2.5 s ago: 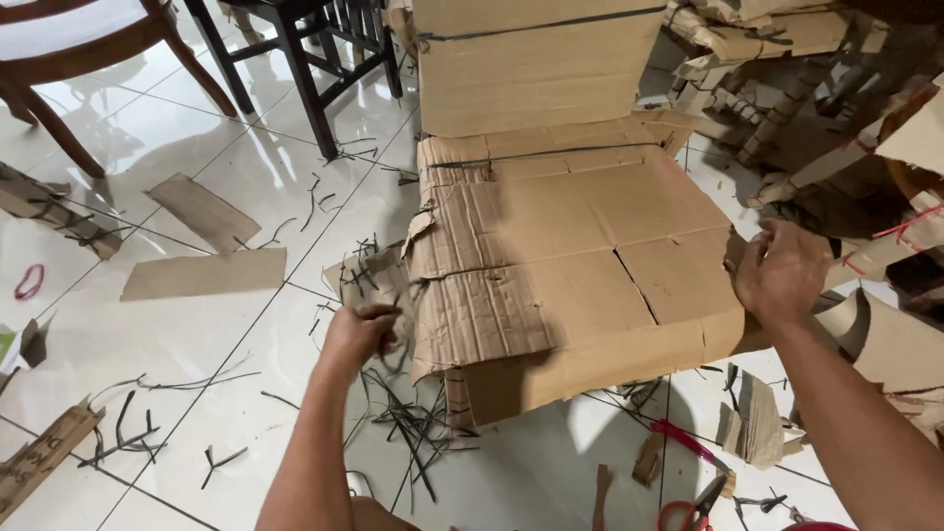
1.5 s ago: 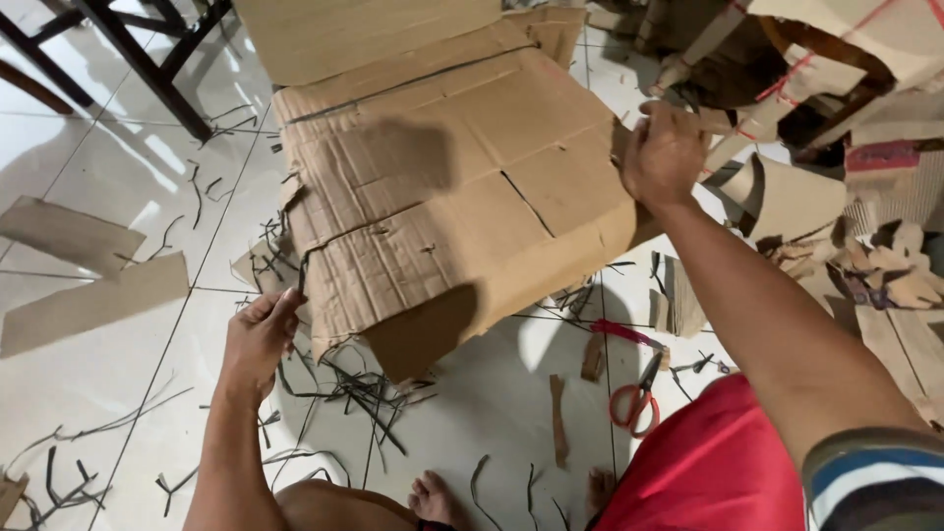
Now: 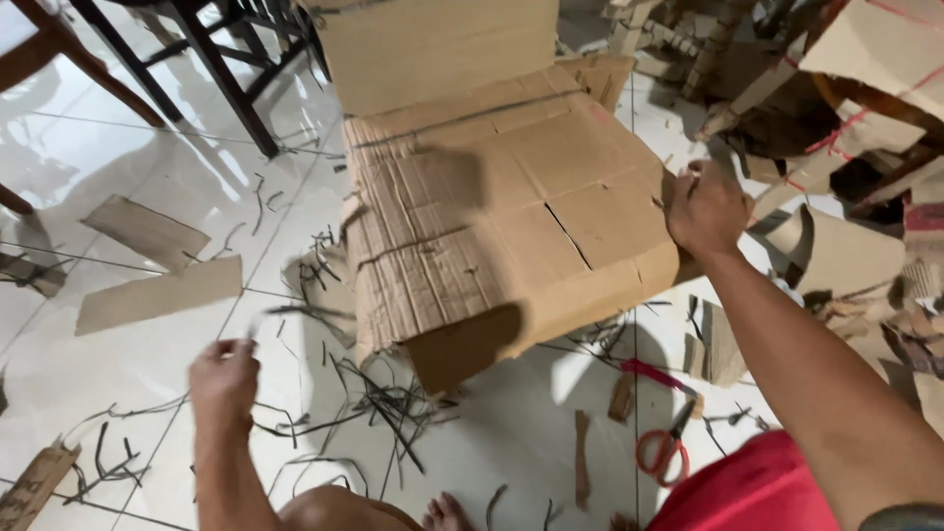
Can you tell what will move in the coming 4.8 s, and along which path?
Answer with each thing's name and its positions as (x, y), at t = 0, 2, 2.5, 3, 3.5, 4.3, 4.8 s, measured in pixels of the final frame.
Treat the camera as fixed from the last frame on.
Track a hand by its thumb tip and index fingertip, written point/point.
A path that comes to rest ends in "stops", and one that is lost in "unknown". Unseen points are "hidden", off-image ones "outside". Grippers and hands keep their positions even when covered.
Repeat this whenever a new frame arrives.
long black plastic string: (302, 311) hidden (323, 491) (326, 468) (496, 409) (572, 403) (556, 442)
short black plastic string: hidden hidden hidden (437, 436) (505, 454) (561, 374) (582, 392)
right hand: (687, 173)/(691, 168) (614, 426)/(617, 433) (437, 460)/(442, 449) (439, 470)/(446, 471) (524, 456)/(517, 458) (620, 369)/(619, 333) (601, 361)/(594, 374)

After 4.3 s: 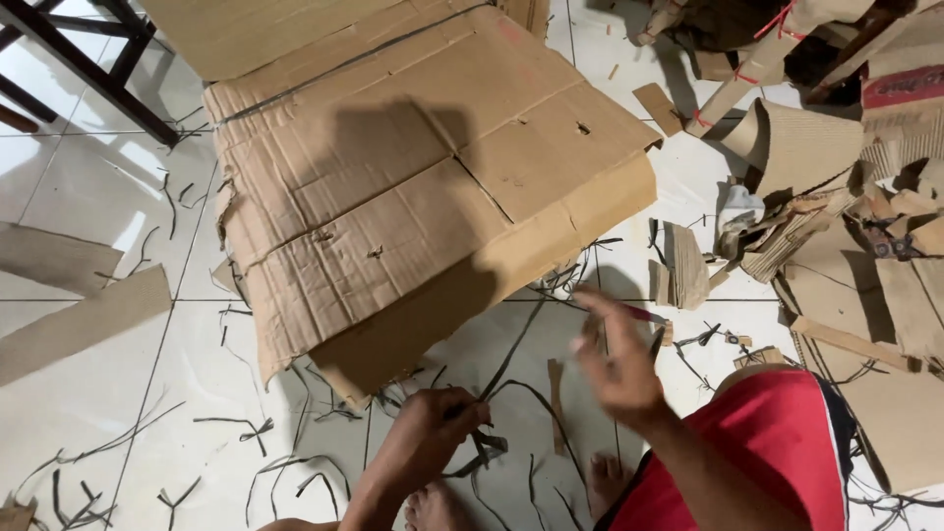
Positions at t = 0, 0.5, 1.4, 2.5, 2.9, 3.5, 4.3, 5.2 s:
long black plastic string: (524, 388) (510, 434) (480, 449) (499, 416) (499, 416) (499, 416) (448, 375) (449, 370)
short black plastic string: (509, 358) (534, 372) (499, 372) (515, 376) (512, 377) (514, 381) (520, 378) (520, 390)
left hand: (483, 412)/(479, 427) (483, 423)/(477, 445) (481, 382)/(485, 408) (439, 396)/(456, 379) (469, 410)/(462, 378) (481, 381)/(502, 374) (510, 395)/(520, 418) (520, 404)/(519, 440)
right hand: (570, 344)/(565, 305) (552, 333)/(547, 348) (514, 367)/(515, 388) (573, 326)/(569, 336) (568, 331)/(565, 340) (561, 341)/(557, 351) (517, 388)/(507, 378) (535, 374)/(516, 353)

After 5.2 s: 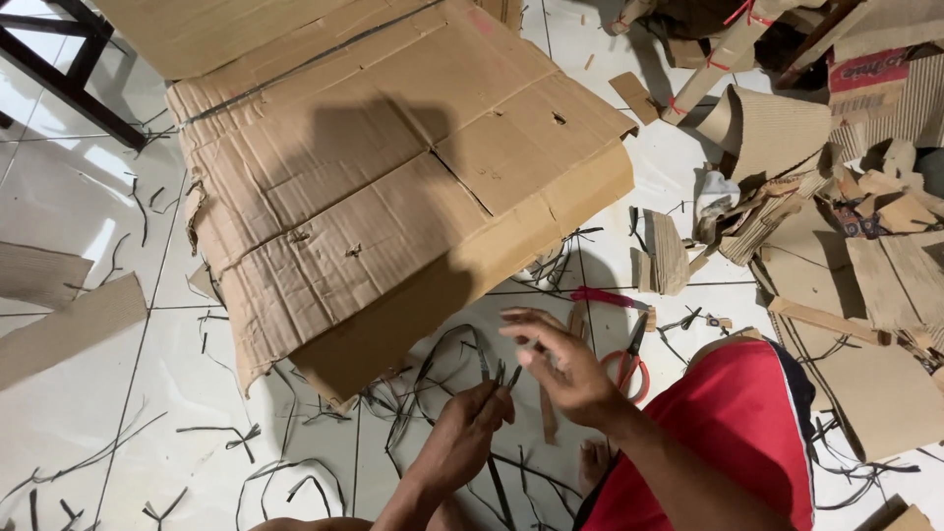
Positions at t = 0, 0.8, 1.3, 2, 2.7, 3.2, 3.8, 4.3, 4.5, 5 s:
short black plastic string: (506, 378) (504, 387) (499, 360) (510, 358) (497, 367) (495, 374) (509, 376) (507, 377) (502, 373) (498, 366)
left hand: (506, 391)/(507, 426) (494, 384)/(500, 416) (485, 383)/(487, 386) (501, 387)/(502, 381) (490, 373)/(491, 400) (484, 375)/(496, 388) (507, 388)/(513, 394) (503, 389)/(508, 394) (498, 387)/(504, 390) (498, 374)/(505, 386)
right hand: (519, 360)/(500, 341) (515, 384)/(526, 392) (524, 363)/(517, 374) (543, 339)/(538, 345) (518, 382)/(498, 377) (509, 382)/(509, 383) (514, 379)/(510, 386) (511, 372)/(506, 385) (513, 370)/(500, 379) (510, 373)/(501, 378)

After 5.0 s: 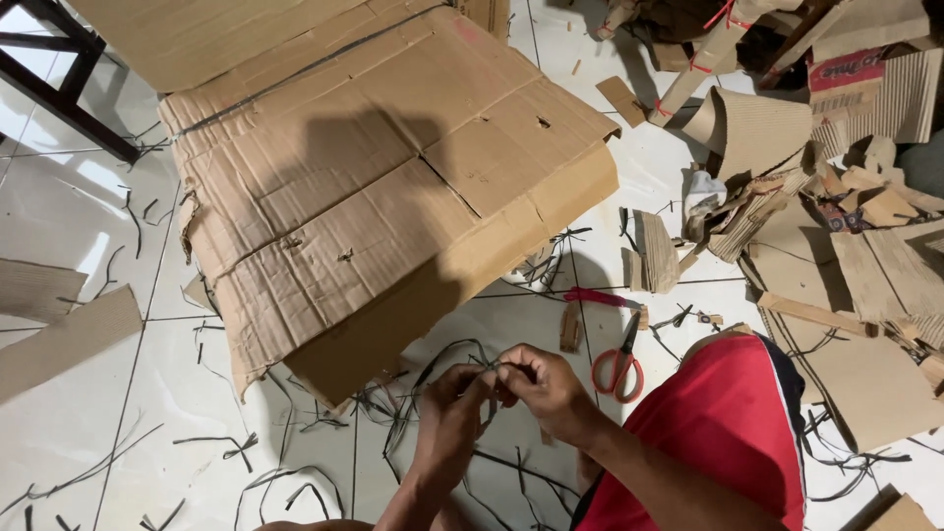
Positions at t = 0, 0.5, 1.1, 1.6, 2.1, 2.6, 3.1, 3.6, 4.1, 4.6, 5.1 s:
long black plastic string: (425, 369) (425, 371) (424, 369) (424, 371) (425, 369) (429, 368) (439, 365) (474, 402) (460, 375) (421, 388) (431, 271)
short black plastic string: (491, 369) (496, 378) (492, 375) (496, 371) (506, 373) (509, 393) (526, 399) (459, 338) hidden hidden hidden
left hand: (490, 377)/(499, 388) (488, 373)/(499, 387) (483, 373)/(493, 383) (488, 391)/(499, 383) (497, 388)/(505, 397) (502, 396)/(510, 416) (511, 407)/(515, 431) (468, 369)/(471, 368) (209, 404)/(227, 406) (395, 428)/(378, 389) (239, 353)/(241, 363)
right hand: (503, 376)/(494, 381) (505, 378)/(495, 371) (503, 379)/(499, 376) (505, 370)/(495, 371) (511, 376)/(498, 347) (520, 395)/(518, 391) (551, 380)/(553, 380) (480, 462)/(463, 409) (537, 371)/(529, 379) (437, 389)/(437, 394) (516, 238)/(508, 247)

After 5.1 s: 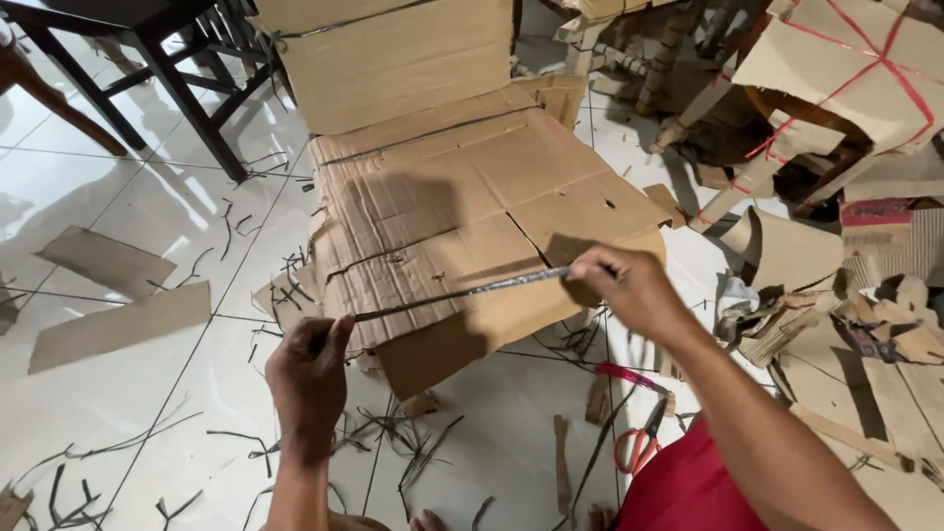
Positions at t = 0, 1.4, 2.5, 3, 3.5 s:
long black plastic string: (509, 283) (501, 240) (494, 249) (499, 248) (494, 265)
left hand: (347, 324)/(344, 334) (315, 345)/(319, 334) (353, 369)/(353, 376) (334, 358)/(337, 355) (253, 398)/(264, 385)
right hand: (580, 268)/(571, 276) (654, 230)/(646, 235) (636, 268)/(634, 258) (646, 269)/(643, 256) (694, 284)/(695, 257)

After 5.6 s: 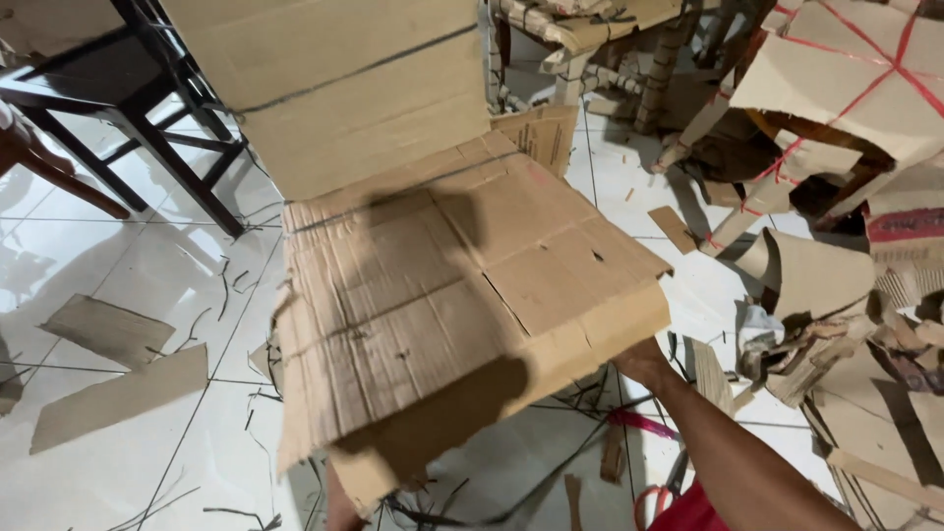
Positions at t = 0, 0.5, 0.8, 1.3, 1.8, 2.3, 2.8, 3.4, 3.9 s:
cardboard-wrapped chair: (443, 258) (426, 223) (409, 203) (404, 176) (395, 148) (387, 133) (383, 136) (371, 129) (371, 129)
left hand: (372, 478)/(375, 465) (340, 377)/(324, 368) (339, 352)/(311, 351) (328, 315)/(305, 320) (315, 280)/(300, 289) (305, 255)/(297, 264) (306, 245)/(297, 257) (246, 280)/(292, 266) (278, 270)/(321, 282)
right hand: (589, 342)/(604, 320) (574, 307)/(588, 292) (564, 271)/(575, 261) (553, 237)/(564, 230) (544, 207)/(558, 206) (530, 186)/(564, 178) (527, 177)/(547, 177) (523, 164)/(569, 139) (357, 303)/(348, 267)

